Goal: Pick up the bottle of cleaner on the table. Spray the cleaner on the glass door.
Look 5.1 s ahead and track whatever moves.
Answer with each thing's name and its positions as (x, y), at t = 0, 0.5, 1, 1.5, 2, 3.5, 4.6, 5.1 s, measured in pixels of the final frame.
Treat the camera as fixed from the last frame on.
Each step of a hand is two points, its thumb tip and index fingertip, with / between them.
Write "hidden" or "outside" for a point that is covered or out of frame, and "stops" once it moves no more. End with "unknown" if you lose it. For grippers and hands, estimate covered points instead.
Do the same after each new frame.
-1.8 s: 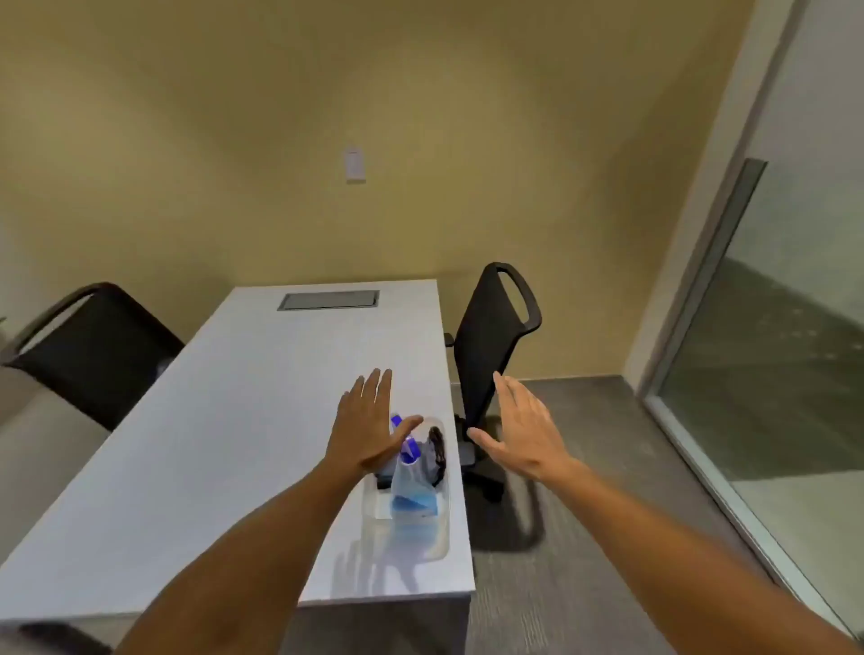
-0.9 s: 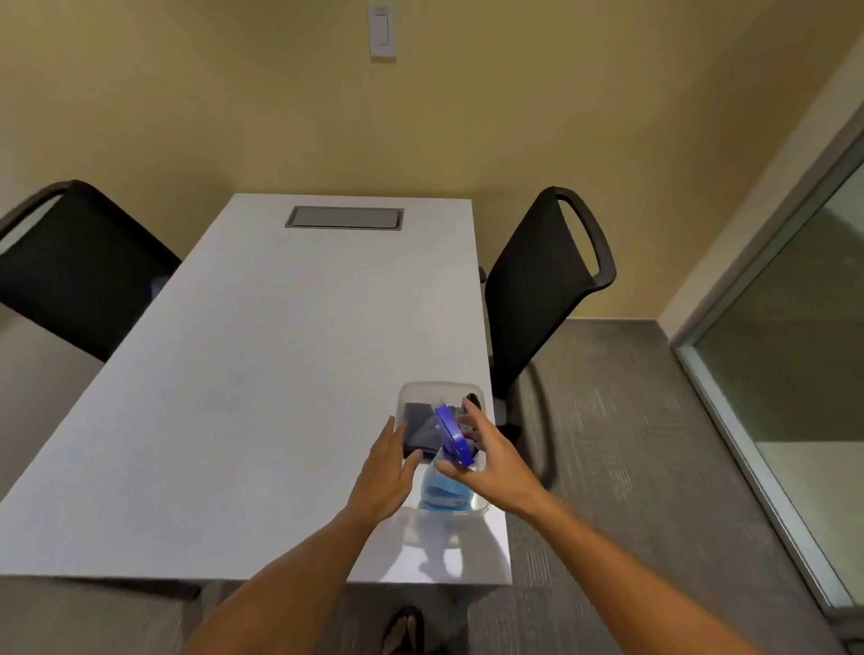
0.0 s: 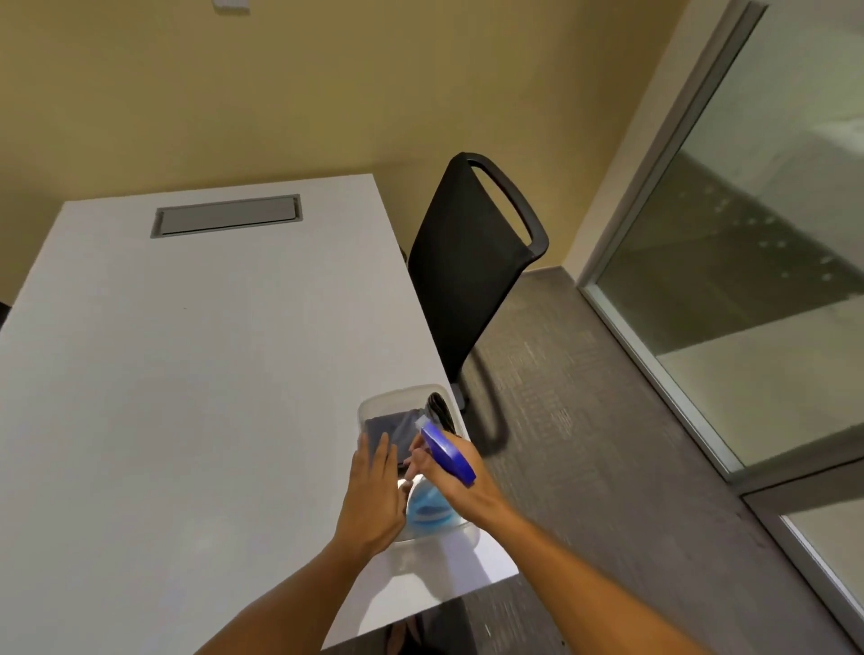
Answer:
spray bottle of blue cleaner: (432, 489) (524, 464) (816, 519) outside outside outside outside outside
left hand: (415, 476)/(395, 440) (447, 447)/(418, 412) (652, 424)/(596, 392) outside outside outside outside outside
right hand: (411, 446)/(415, 450) (545, 407)/(509, 412) outside/(812, 443) outside outside outside outside unknown

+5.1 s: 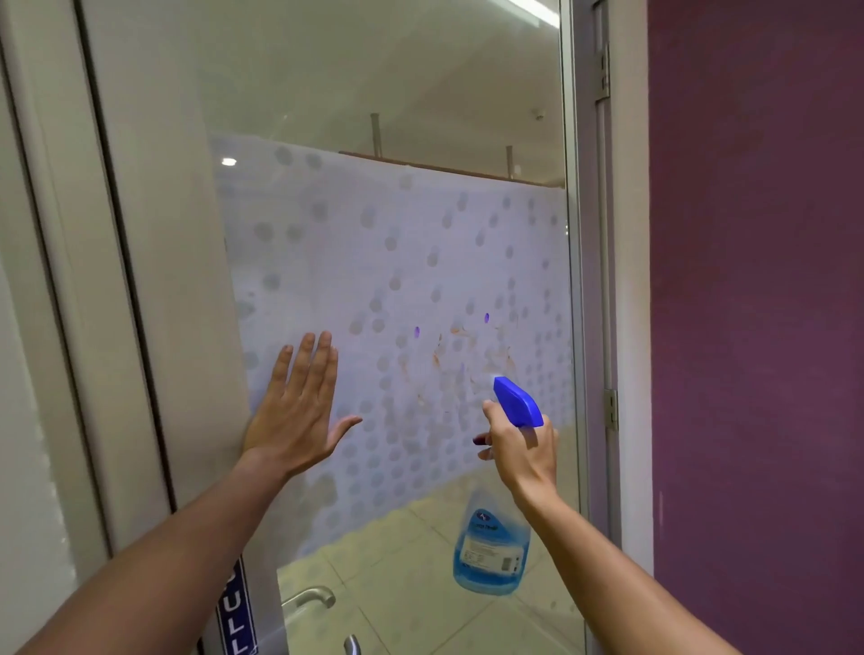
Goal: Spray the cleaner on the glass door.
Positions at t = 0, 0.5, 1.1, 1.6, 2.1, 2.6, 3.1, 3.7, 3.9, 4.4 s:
spray bottle of blue cleaner: (497, 506) (559, 522) (573, 520) (556, 526) (550, 535) (554, 622) outside hidden hidden hidden
left hand: (359, 413)/(327, 346) (360, 414)/(326, 347) (359, 414)/(325, 349) (372, 426)/(327, 353) (394, 417)/(327, 354) (415, 568)/(326, 513) outside unknown
right hand: (490, 402)/(485, 423) (555, 421)/(545, 434) (585, 419)/(573, 431) (541, 425)/(538, 436) (535, 421)/(529, 433) (516, 502)/(517, 521) outside unknown

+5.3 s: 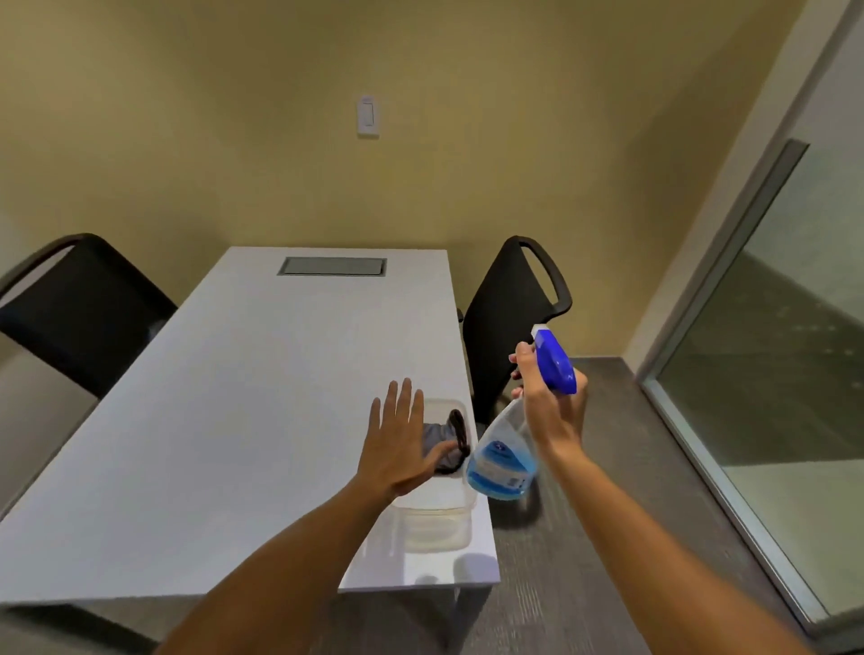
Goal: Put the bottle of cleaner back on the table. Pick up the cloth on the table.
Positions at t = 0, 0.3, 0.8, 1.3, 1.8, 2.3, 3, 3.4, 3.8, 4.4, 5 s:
spray bottle of blue cleaner: (513, 435) (444, 414) (364, 388) (332, 402) (348, 422) (355, 422) stops
gray cloth with black trim: (444, 440) (444, 440) (444, 440) (444, 440) (444, 440) (444, 440) (423, 438) (428, 444) (435, 435) (459, 381) (496, 432)
left hand: (455, 440)/(422, 384) (403, 436)/(384, 395) (373, 470)/(340, 433) (375, 481)/(348, 447) (401, 467)/(374, 435) (420, 445)/(399, 420) (429, 445)/(419, 418) (423, 452)/(420, 417) (419, 450)/(416, 408) (445, 378)/(427, 362) (508, 381)/(510, 382)
right hand: (528, 347)/(523, 364) (455, 343)/(455, 351) (360, 324)/(363, 334) (311, 364)/(310, 361) (327, 391)/(330, 381) (382, 391)/(382, 393) (429, 442)/(430, 438) (432, 430)/(436, 435) (438, 421)/(438, 417) (482, 380)/(478, 378) (511, 435)/(518, 429)

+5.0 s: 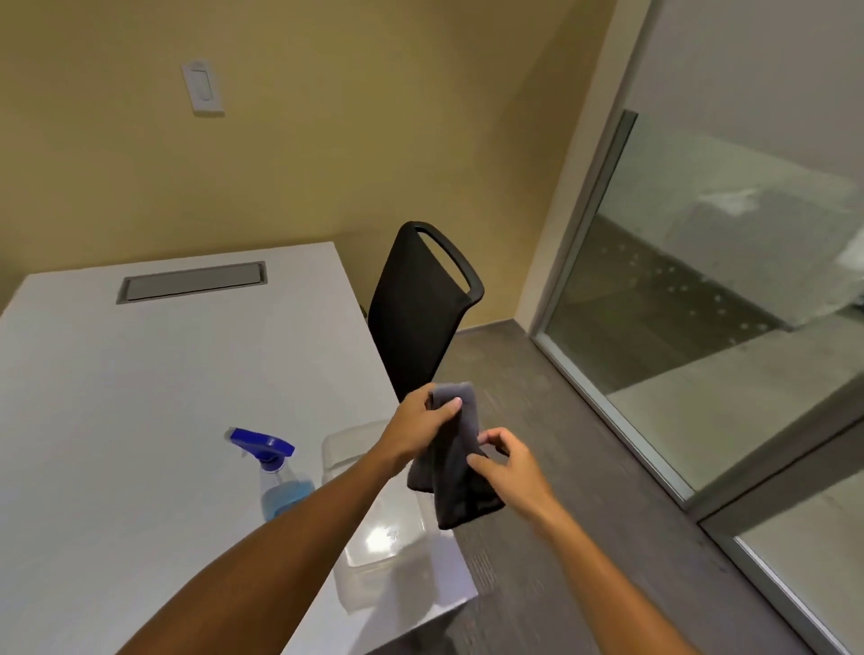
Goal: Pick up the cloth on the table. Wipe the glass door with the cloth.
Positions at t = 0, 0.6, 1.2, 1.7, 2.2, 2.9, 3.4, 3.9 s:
gray cloth with black trim: (455, 456) (571, 509) (810, 525) outside outside outside outside outside
left hand: (457, 398)/(457, 397) (587, 423)/(597, 425) (751, 416)/(742, 430) (828, 478)/(819, 456) outside outside outside outside
right hand: (471, 455)/(476, 445) (605, 512)/(605, 492) (831, 527)/(802, 502) outside outside outside outside outside

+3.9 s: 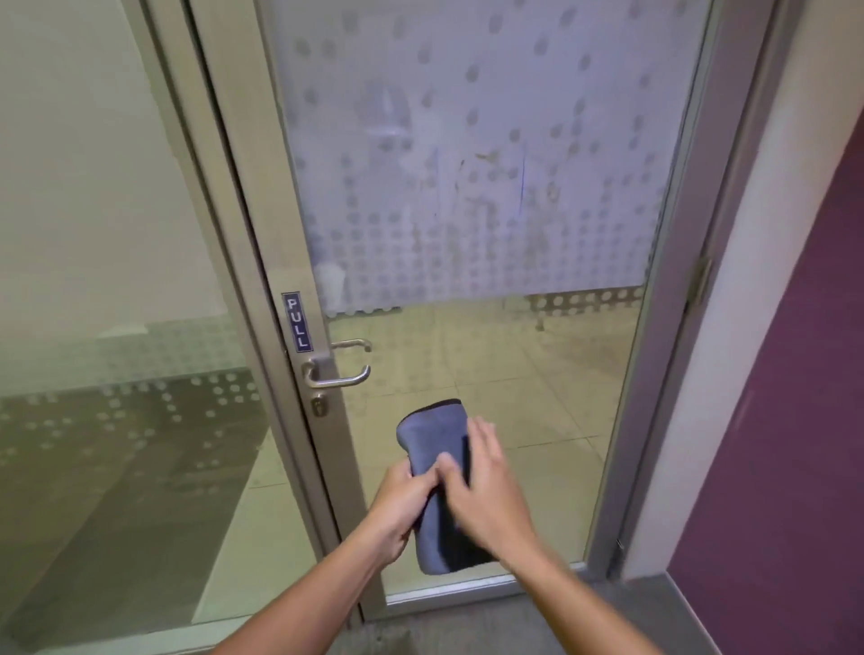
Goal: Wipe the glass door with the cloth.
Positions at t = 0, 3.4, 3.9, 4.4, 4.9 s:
gray cloth with black trim: (441, 479) hidden hidden (646, 132) (513, 112)

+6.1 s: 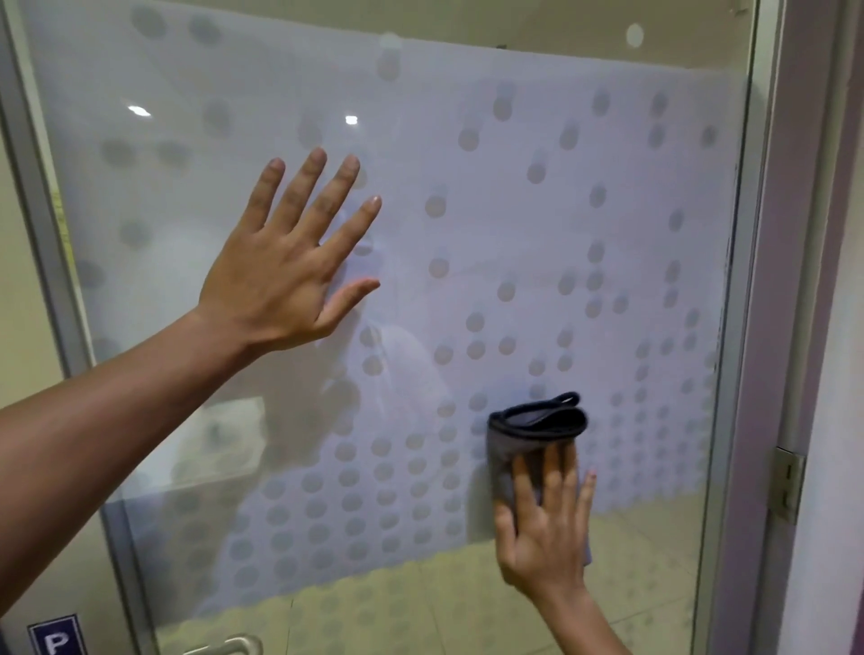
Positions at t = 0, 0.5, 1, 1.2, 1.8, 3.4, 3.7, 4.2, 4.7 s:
gray cloth with black trim: (537, 473) (681, 255) (425, 292) (294, 405) (443, 575) (337, 585) (179, 541) (274, 475) (363, 412)
left hand: (376, 271)/(372, 189) (368, 263)/(367, 189) (334, 156)/(355, 102) (367, 188)/(392, 138) (411, 266)/(437, 216) (417, 276)/(438, 211) (417, 275)/(440, 210) stops
right hand: (502, 496)/(518, 440) (652, 256)/(696, 228) (383, 324)/(395, 259) (280, 460)/(252, 406) (405, 650)/(389, 626) (283, 617)/(297, 559) (163, 604)/(124, 554) unknown

